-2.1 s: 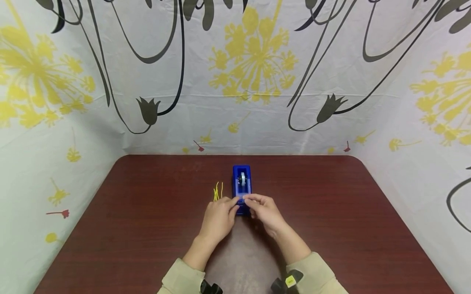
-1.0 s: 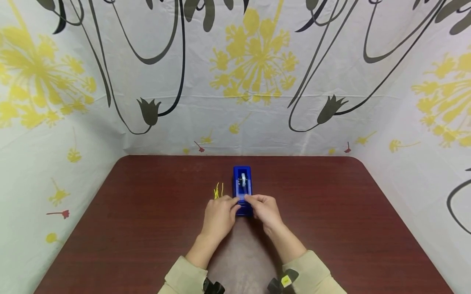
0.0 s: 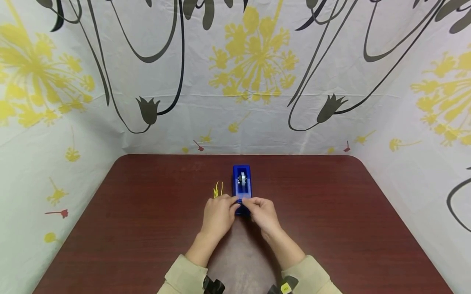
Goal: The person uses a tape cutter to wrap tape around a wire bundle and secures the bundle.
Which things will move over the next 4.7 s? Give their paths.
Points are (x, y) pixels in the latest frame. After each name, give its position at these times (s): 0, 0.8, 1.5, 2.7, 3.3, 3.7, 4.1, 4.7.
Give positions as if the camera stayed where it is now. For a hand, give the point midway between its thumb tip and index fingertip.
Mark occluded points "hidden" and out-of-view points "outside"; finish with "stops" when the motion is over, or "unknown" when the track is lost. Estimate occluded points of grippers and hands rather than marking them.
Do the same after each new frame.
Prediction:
clear tape strip: (244, 192) (243, 194) (244, 195) (243, 198) (244, 200) stops
right hand: (246, 202) (247, 205) (247, 207) (247, 211) (247, 215) stops

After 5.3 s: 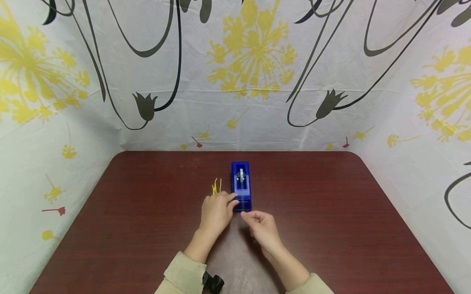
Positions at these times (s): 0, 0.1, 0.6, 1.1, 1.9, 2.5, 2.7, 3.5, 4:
right hand: (246, 217) (245, 217) (246, 217) (246, 219) (246, 221) (246, 223) (246, 223) (246, 225) (245, 228)

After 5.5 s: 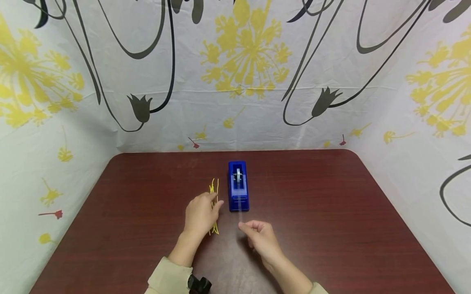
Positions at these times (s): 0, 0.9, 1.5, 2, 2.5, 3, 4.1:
left hand: (224, 198) (219, 208) (218, 215) (210, 216) stops

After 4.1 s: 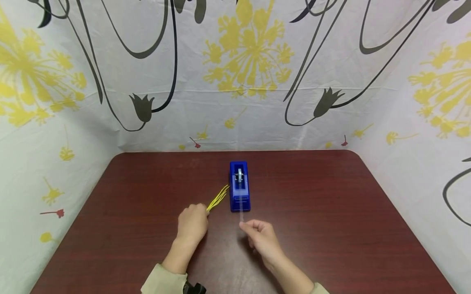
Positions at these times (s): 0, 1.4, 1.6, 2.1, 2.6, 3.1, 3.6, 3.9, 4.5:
yellow wire bundle: (212, 205) (203, 207) (203, 208) (207, 210) (208, 208) (211, 213) (214, 216) (220, 218) (227, 220)
left hand: (212, 216) (199, 213) (200, 214) (201, 221) (200, 217) (203, 221) (206, 223) (212, 224) (215, 229)

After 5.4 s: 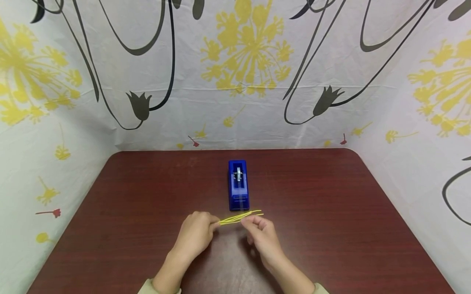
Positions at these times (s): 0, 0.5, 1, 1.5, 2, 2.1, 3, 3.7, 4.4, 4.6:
yellow wire bundle: (233, 220) (238, 219) (243, 218) (245, 216) (248, 217) stops
left hand: (219, 228) (226, 227) (232, 225) (233, 225) (234, 226) stops

